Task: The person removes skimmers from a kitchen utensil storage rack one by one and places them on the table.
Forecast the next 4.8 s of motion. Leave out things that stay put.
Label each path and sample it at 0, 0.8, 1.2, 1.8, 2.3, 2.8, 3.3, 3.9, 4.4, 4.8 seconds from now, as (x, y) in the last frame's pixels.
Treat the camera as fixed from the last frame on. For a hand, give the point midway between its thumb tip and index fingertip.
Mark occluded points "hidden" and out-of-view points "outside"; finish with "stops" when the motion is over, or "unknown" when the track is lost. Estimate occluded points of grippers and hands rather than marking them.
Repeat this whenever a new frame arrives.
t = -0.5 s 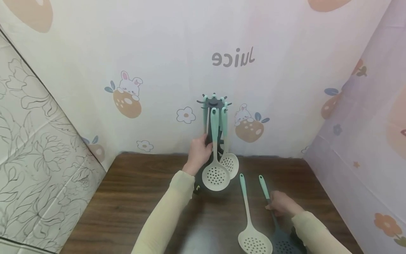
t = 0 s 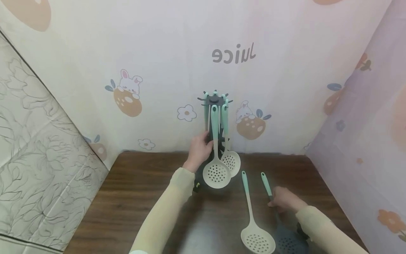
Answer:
right hand: (279, 204) (264, 176) (244, 158) (225, 145) (219, 145) (216, 146) (217, 147) (218, 147) (219, 147) (221, 148)

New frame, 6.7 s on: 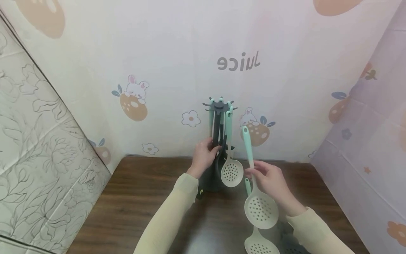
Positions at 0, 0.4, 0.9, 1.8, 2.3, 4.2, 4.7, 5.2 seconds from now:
cream skimmer with mint handle: (254, 186) (266, 192) (276, 198) (297, 208) (306, 215) (309, 226) stops
right hand: (254, 168) (265, 173) (274, 177) (293, 189) (303, 195) (308, 215) stops

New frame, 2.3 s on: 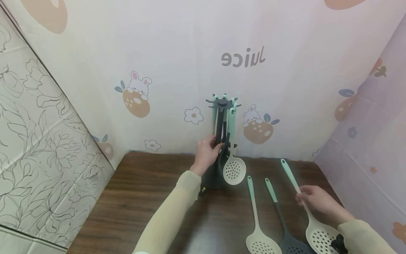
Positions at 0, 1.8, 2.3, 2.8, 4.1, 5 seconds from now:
cream skimmer with mint handle: (309, 214) (310, 222) (310, 224) (308, 226) (313, 228) (313, 229)
left hand: (229, 142) (229, 142) (229, 142) (228, 142) (229, 133) (230, 131)
right hand: (306, 194) (311, 214) stops

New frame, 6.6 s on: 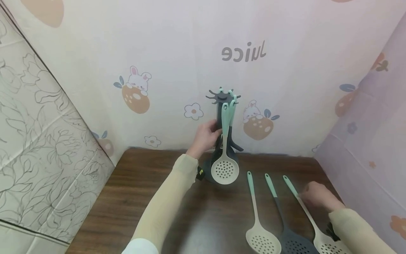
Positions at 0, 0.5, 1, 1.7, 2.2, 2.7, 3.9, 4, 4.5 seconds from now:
cream skimmer with mint handle: (225, 152) (225, 152) (225, 152) (225, 152) (223, 151) (224, 154) (225, 158) (226, 158) (230, 161)
right hand: (310, 199) (275, 160) (249, 144) (232, 138) (229, 138) (228, 139) (229, 140) (229, 140) (232, 142)

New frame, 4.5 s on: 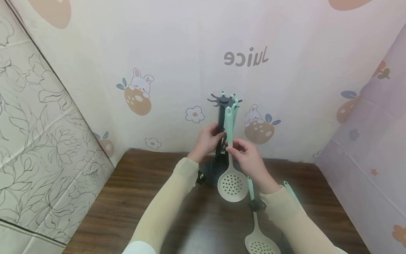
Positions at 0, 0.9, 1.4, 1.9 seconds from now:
cream skimmer with mint handle: (231, 164) (256, 175) (269, 184) (289, 190)
right hand: (233, 146) (257, 156) (271, 163) (287, 172)

